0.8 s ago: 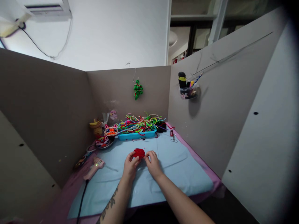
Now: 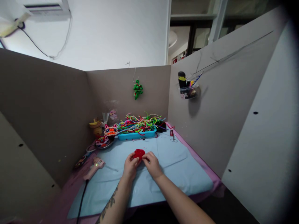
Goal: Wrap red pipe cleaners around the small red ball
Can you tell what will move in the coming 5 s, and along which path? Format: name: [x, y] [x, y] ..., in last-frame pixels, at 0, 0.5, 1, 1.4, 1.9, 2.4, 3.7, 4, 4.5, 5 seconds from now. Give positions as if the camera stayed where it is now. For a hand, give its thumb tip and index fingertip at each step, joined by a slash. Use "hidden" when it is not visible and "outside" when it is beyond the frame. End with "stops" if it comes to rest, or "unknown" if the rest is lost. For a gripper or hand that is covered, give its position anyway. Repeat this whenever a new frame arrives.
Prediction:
small red pipe-cleaner ball: [139, 154] [139, 154] [139, 154] [138, 154] [137, 154] [137, 153] [140, 153] [141, 155] [145, 152] [141, 152]
left hand: [140, 158]/[135, 154] [139, 158]/[135, 154] [141, 158]/[136, 152] [140, 157]/[132, 150] [137, 156]/[128, 150] [137, 157]/[130, 150] [138, 158]/[133, 150] stops
right hand: [144, 158]/[141, 159] [144, 159]/[140, 161] [143, 159]/[140, 161] [142, 161]/[138, 163] [145, 159]/[143, 160] [143, 158]/[144, 160] [145, 155]/[146, 156] [145, 155]/[148, 155] [149, 153]/[152, 152] [146, 155]/[149, 154]

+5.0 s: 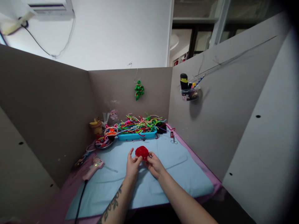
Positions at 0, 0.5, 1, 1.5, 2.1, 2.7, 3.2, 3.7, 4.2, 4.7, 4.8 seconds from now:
small red pipe-cleaner ball: [142, 152] [142, 152] [142, 152] [141, 152] [140, 151] [142, 151] [143, 151] [137, 152] [134, 153] stops
short red pipe cleaner: hidden hidden hidden hidden hidden hidden hidden hidden [138, 137] [139, 146] [141, 151]
left hand: [142, 156]/[133, 148] [142, 155]/[134, 149] [142, 155]/[134, 150] [141, 156]/[135, 149] [140, 155]/[134, 149] [142, 156]/[136, 150] [142, 157]/[137, 149] [137, 154]/[130, 149] [133, 155]/[127, 151] stops
right hand: [146, 156]/[150, 155] [146, 155]/[149, 156] [146, 157]/[149, 156] [145, 158]/[144, 158] [144, 157]/[145, 160] [144, 156]/[145, 159] [145, 156]/[145, 156] [146, 148]/[146, 149] [141, 141]/[141, 142] [145, 150]/[144, 149] [145, 150]/[144, 150]

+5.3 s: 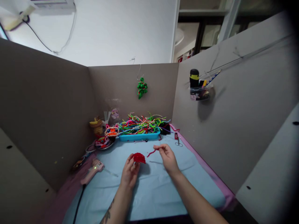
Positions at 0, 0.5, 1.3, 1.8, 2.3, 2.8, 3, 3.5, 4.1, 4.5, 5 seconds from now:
small red pipe-cleaner ball: [139, 159] [141, 158] [144, 162] [145, 164] [144, 162] [143, 161] stops
short red pipe cleaner: [153, 151] [149, 161] [165, 166] hidden hidden hidden hidden hidden hidden hidden [160, 156]
left hand: [135, 158]/[133, 155] [142, 162]/[138, 156] [141, 165]/[142, 161] [144, 166]/[146, 167] [145, 167]/[146, 166] [144, 164]/[145, 166] [143, 162]/[144, 165] [143, 164]/[146, 167] [145, 164]/[146, 166] [144, 165]/[146, 166] [147, 168]/[147, 170]
right hand: [159, 148]/[157, 149] [147, 162]/[144, 161] [149, 163]/[148, 166] [149, 162]/[146, 162] [147, 164]/[146, 167] [149, 167]/[143, 165] [147, 164]/[141, 163] [147, 160]/[145, 163] [148, 161]/[145, 164] [149, 162]/[147, 165] [147, 166]/[145, 167]

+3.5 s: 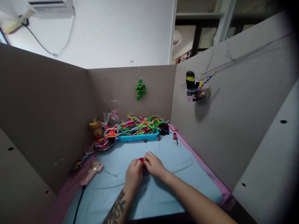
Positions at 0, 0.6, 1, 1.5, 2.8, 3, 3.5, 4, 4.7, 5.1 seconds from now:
short red pipe cleaner: hidden hidden hidden [159, 157] [162, 155] hidden hidden hidden [149, 161] [151, 159]
left hand: [142, 164]/[144, 168] [143, 164]/[145, 167] [143, 166]/[145, 167] [146, 168]/[146, 171] [146, 168]/[146, 169] [144, 167]/[146, 168] [141, 165]/[137, 160] [142, 161]/[141, 156] [138, 161]/[134, 155] [141, 164]/[135, 155]
right hand: [146, 160]/[144, 164] [147, 162]/[144, 164] [148, 163]/[146, 165] [146, 167]/[144, 168] [149, 167]/[145, 168] [149, 164]/[147, 166] [151, 160]/[149, 163] [150, 163]/[148, 164] [152, 162]/[150, 163] [153, 161]/[150, 160]

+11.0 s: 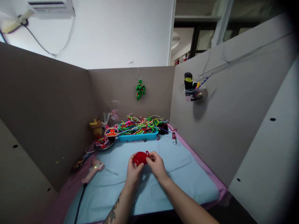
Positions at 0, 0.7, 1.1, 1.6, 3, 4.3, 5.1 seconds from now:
left hand: [144, 163]/[137, 154] [142, 162]/[136, 154] [139, 161]/[135, 153] [138, 161]/[135, 152] [135, 159]/[135, 156] [136, 160]/[136, 155] [138, 161]/[139, 156]
right hand: [147, 158]/[147, 158] [146, 162]/[146, 161] [141, 163]/[141, 161] [141, 164]/[141, 163] [142, 167]/[140, 170] [144, 163]/[143, 166] [147, 159]/[147, 163]

